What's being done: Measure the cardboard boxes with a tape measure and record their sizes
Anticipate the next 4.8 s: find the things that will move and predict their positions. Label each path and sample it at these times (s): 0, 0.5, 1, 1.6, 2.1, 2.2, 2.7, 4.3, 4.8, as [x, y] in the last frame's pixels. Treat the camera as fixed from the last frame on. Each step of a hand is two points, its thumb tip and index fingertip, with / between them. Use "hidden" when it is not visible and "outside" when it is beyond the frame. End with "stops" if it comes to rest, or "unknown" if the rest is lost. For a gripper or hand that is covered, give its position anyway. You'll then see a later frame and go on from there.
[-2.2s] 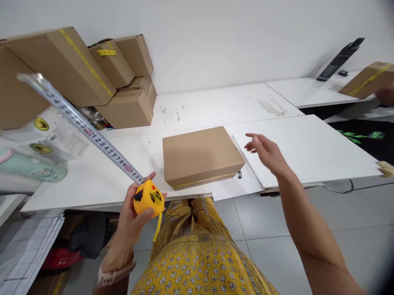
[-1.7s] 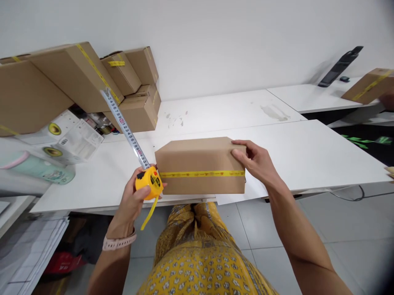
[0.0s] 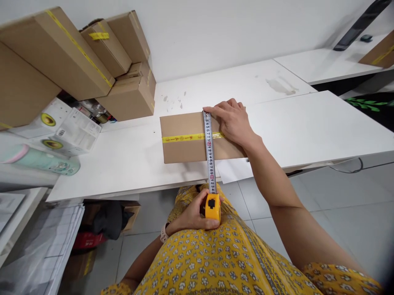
brown cardboard box with yellow tape: [202, 137] [202, 137] [202, 139] [207, 151] [212, 151] stops
yellow tape measure: [212, 209] [212, 209] [175, 200] [166, 192] [183, 210] [184, 211] [196, 198] [109, 143] hidden
black and clear pen: [245, 132] [245, 132] [245, 132] [245, 132] [245, 132] [245, 132] [245, 132] [245, 137] [258, 137]
left hand: [222, 226]/[221, 199] [221, 227]/[221, 199] [183, 218]/[180, 181] [172, 200]/[165, 180] [184, 224]/[194, 194] [184, 223]/[195, 194] [199, 214]/[199, 173] [119, 143]/[100, 139] unknown
right hand: [216, 118]/[202, 110] [216, 119]/[203, 110] [220, 115]/[210, 99] [224, 171]/[215, 162] [333, 143]/[320, 111] [331, 144]/[319, 124] [227, 177]/[222, 168] [243, 140]/[249, 138] [256, 143]/[259, 142]

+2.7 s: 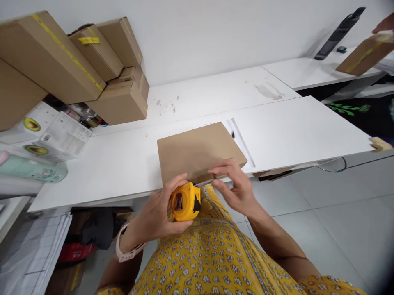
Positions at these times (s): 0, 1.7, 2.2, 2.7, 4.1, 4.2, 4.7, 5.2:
brown cardboard box with yellow tape: [199, 153] [199, 153] [199, 153] hidden [205, 139] stops
yellow tape measure: [185, 202] [97, 149] hidden hidden [131, 161] stops
black and clear pen: [233, 135] [235, 140] [248, 140] [247, 139] [259, 111] [234, 107] [185, 118] [202, 101]
white sheet of paper: [241, 145] [241, 145] [241, 145] [241, 145] [210, 173] [213, 172] [214, 175] [199, 153]
left hand: [188, 219]/[187, 177] [108, 148]/[88, 144] unknown
right hand: [214, 181]/[209, 173] [234, 143]/[240, 141] [246, 145]/[249, 144] [241, 143]/[244, 149] [251, 118]/[247, 101] [230, 104]/[219, 97] [185, 129]/[177, 104] [193, 87]/[187, 104]

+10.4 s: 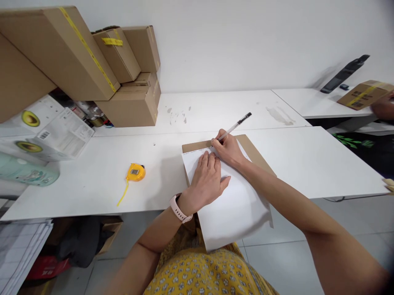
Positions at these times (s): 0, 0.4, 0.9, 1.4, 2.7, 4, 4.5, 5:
yellow tape measure: [136, 172] [136, 172] [136, 172] [136, 172] [136, 172] [136, 172] [137, 172] [155, 179]
black and clear pen: [231, 129] [232, 128] [232, 129] [234, 128] [234, 127] [353, 224] [302, 187] [279, 181]
white sheet of paper: [227, 193] [227, 193] [227, 193] [227, 193] [227, 193] [266, 186] [279, 179] [276, 178]
left hand: [229, 176]/[218, 158] [230, 176]/[217, 158] [229, 175]/[217, 158] [229, 176]/[217, 158] [230, 176]/[217, 158] [193, 162]/[186, 143] [149, 177]/[134, 168] unknown
right hand: [214, 142]/[219, 143] [214, 142]/[219, 143] [215, 142]/[220, 143] [216, 141]/[221, 142] [216, 142]/[221, 142] [305, 188]/[326, 198] [298, 179]/[304, 181] [278, 169]/[273, 159]

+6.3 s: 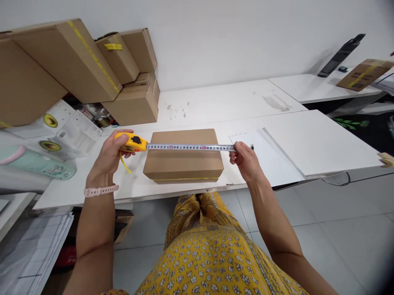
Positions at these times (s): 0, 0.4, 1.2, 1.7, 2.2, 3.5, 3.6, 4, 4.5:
brown cardboard box with yellow tape: [183, 156] [183, 156] [183, 156] [183, 156] [183, 156] [183, 156] [183, 156] [205, 152] [205, 145]
yellow tape measure: [130, 143] [132, 153] [150, 154] [152, 153] [152, 163] [210, 204] [181, 206] [162, 196] [158, 163]
left hand: [131, 136]/[134, 135] [131, 145]/[137, 146] [151, 147]/[156, 152] [154, 146]/[160, 151] [158, 163]/[161, 154] [212, 204]/[217, 187] [184, 208]/[187, 183] [163, 197]/[165, 178] [163, 160]/[161, 153]
right hand: [234, 142]/[236, 153] [215, 143]/[221, 152] [229, 139]/[236, 141] [230, 139]/[236, 142] [246, 125]/[250, 134] [240, 110]/[231, 119] [257, 124]/[243, 129] [240, 153]/[238, 145] [234, 129]/[237, 120]

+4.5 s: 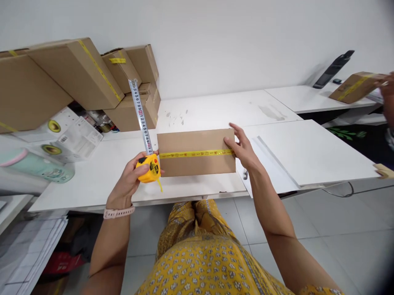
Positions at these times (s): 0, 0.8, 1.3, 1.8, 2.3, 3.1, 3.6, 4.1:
brown cardboard box with yellow tape: [197, 152] [193, 143] [193, 143] [194, 142] [190, 160] [190, 154] stops
yellow tape measure: [148, 169] [193, 197] [198, 201] [197, 201] [152, 190] [191, 204] [137, 170] [148, 169]
black and clear pen: [245, 173] [245, 173] [245, 173] [245, 173] [245, 173] [245, 173] [246, 165] [261, 154]
left hand: [152, 166]/[153, 159] [199, 194]/[201, 186] [205, 199]/[208, 188] [204, 203]/[208, 191] [155, 191]/[153, 172] [198, 219]/[190, 176] [150, 174]/[134, 155] [154, 171]/[147, 161]
right hand: [224, 138]/[228, 129] [216, 125]/[205, 118] [214, 126]/[200, 122] [215, 125]/[202, 119] [203, 158]/[204, 147] [229, 171]/[224, 164] [248, 157]/[250, 160] [262, 156]/[257, 148]

